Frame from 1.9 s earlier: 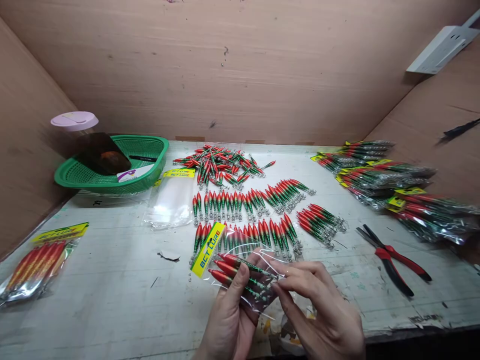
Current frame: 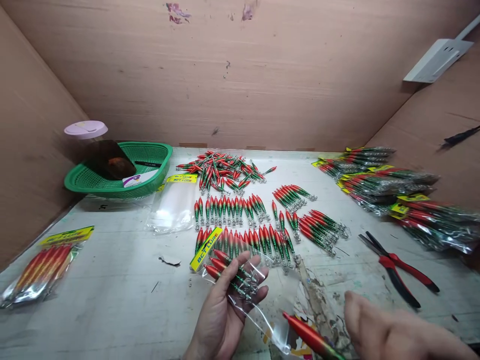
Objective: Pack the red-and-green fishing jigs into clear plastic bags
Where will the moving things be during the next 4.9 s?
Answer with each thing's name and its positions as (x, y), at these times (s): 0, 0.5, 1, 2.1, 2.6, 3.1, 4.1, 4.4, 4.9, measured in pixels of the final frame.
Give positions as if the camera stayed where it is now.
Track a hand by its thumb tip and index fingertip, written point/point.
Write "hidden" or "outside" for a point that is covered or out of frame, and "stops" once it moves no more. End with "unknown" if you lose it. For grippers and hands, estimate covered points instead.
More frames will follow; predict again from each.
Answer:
red-and-green fishing jig: (311, 337) (260, 271) (246, 266) (234, 260) (235, 264) (228, 260) (244, 270) stops
red-and-green fishing jig: hidden hidden hidden hidden (260, 269) (275, 277) (257, 271) (255, 270) (255, 268)
left hand: (237, 263)/(244, 256) (250, 270)/(258, 267) (245, 271)/(246, 257) (235, 265)/(235, 252) (235, 267)/(236, 254) (230, 264)/(230, 252) (243, 267)/(248, 258) (242, 267)/(247, 257) (248, 271)/(250, 264)
right hand: outside (300, 303)/(281, 281) (299, 293)/(289, 288) unknown

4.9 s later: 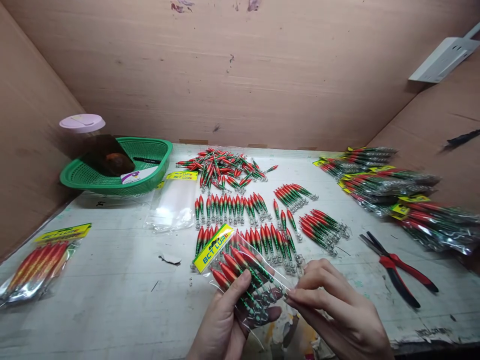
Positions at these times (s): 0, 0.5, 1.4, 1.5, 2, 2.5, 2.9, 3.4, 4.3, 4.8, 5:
clear plastic bag with yellow header: (243, 277) (244, 278) (103, 323) (104, 324) (128, 302) (134, 294) (132, 292) (131, 294) (137, 298) (130, 306) (133, 306)
red-and-green fishing jig: (259, 268) (259, 266) (132, 298) (134, 299) (147, 286) (147, 281) (148, 283) (147, 282) (151, 283) (146, 291) (148, 291)
left hand: (252, 271)/(254, 263) (256, 275)/(257, 265) (125, 322)/(139, 303) (127, 324)/(142, 302) outside (147, 322)/(157, 308) (147, 318)/(160, 305) (126, 354)/(139, 326) (137, 359)/outside outside outside
right hand: (301, 298)/(290, 298) (291, 305)/(292, 298) (134, 335)/(146, 323) (139, 336)/(147, 326) (168, 312)/(176, 313) (167, 299)/(179, 307) (165, 298)/(178, 306) (170, 306)/(181, 309) (152, 357)/outside (156, 346)/(176, 348) (226, 291)/(234, 298)

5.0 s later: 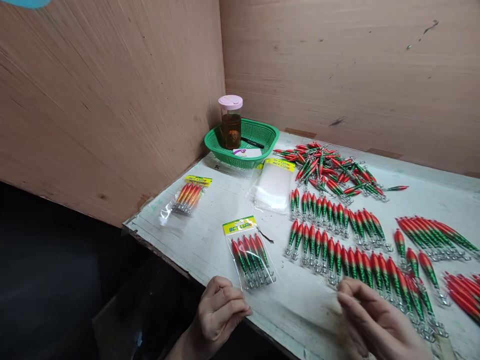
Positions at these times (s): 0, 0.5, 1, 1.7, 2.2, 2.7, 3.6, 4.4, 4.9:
red-and-green fishing jig: (262, 251) (264, 260) (262, 261) (261, 258) (260, 257) (262, 259) (260, 253) stops
left hand: (248, 305)/(250, 311) (240, 315)/(252, 308) (235, 318)/(244, 320) (253, 292)/(259, 253) (254, 283)/(263, 254) (249, 300)/(257, 266) (248, 286)/(264, 257) (251, 281)/(263, 262) (251, 281)/(263, 259)
right hand: (339, 298)/(338, 309) (310, 322)/(290, 308) (290, 328)/(282, 329) (270, 287)/(278, 293) (287, 313)/(275, 309) (281, 300)/(273, 297) (268, 282)/(266, 285) (272, 282)/(274, 290) (269, 279)/(267, 284)

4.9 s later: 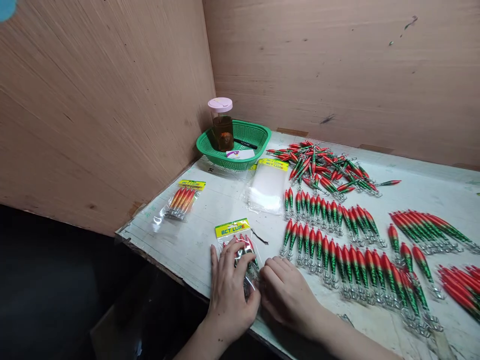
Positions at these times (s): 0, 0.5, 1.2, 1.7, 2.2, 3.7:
left hand: (245, 284)/(257, 262) (240, 286)/(252, 257) (224, 299)/(243, 276) (226, 315)/(240, 312) (227, 302)/(234, 309) (242, 265)/(229, 270)
right hand: (263, 281)/(261, 286) (290, 289)/(280, 290) (303, 285)/(292, 284) (281, 318)/(263, 306) (276, 300)/(269, 310) (268, 269)/(265, 285)

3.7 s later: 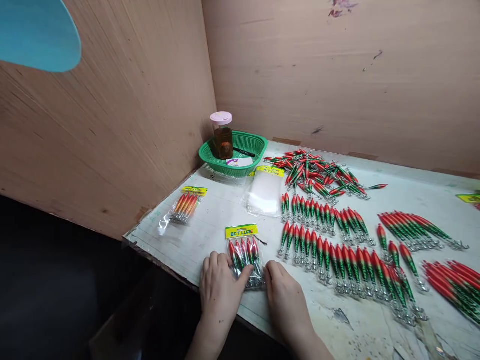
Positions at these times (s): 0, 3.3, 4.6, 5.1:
red-and-green fishing jig: hidden hidden outside (366, 267)
right hand: (268, 267)/(266, 283) (463, 321)/(434, 311) outside/(477, 329) (380, 286)/(379, 301)

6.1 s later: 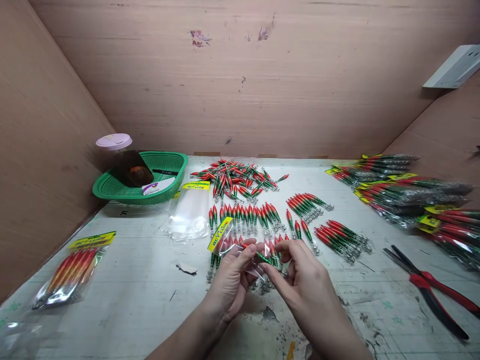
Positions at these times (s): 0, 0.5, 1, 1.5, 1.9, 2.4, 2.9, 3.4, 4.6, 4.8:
clear plastic bag with yellow header: (244, 250) (243, 241) (244, 246) (241, 251) (238, 249) (244, 249) (250, 257) (252, 259) (256, 253) (255, 254)
red-and-green fishing jig: (259, 256) (249, 249) (257, 249) (250, 253) (248, 253) (241, 257) (241, 260) (244, 264) (250, 265) (248, 263)
red-and-green fishing jig: hidden hidden hidden hidden hidden hidden (334, 242) (333, 245) (259, 252) (256, 252)
left hand: (258, 245)/(253, 242) (254, 242)/(257, 241) (261, 249)/(254, 244) (262, 249)/(255, 250) (256, 247)/(251, 246) (249, 242)/(256, 241) (248, 246)/(258, 238) (251, 246)/(261, 242) (256, 245)/(268, 242) (254, 245)/(264, 240)
right hand: (269, 262)/(273, 257) (281, 263)/(271, 260) (275, 264)/(271, 259) (271, 261)/(268, 263) (281, 268)/(273, 259) (272, 268)/(262, 252) (344, 254)/(340, 254) (347, 260)/(349, 258) (285, 277)/(286, 279) (297, 288)/(289, 281)

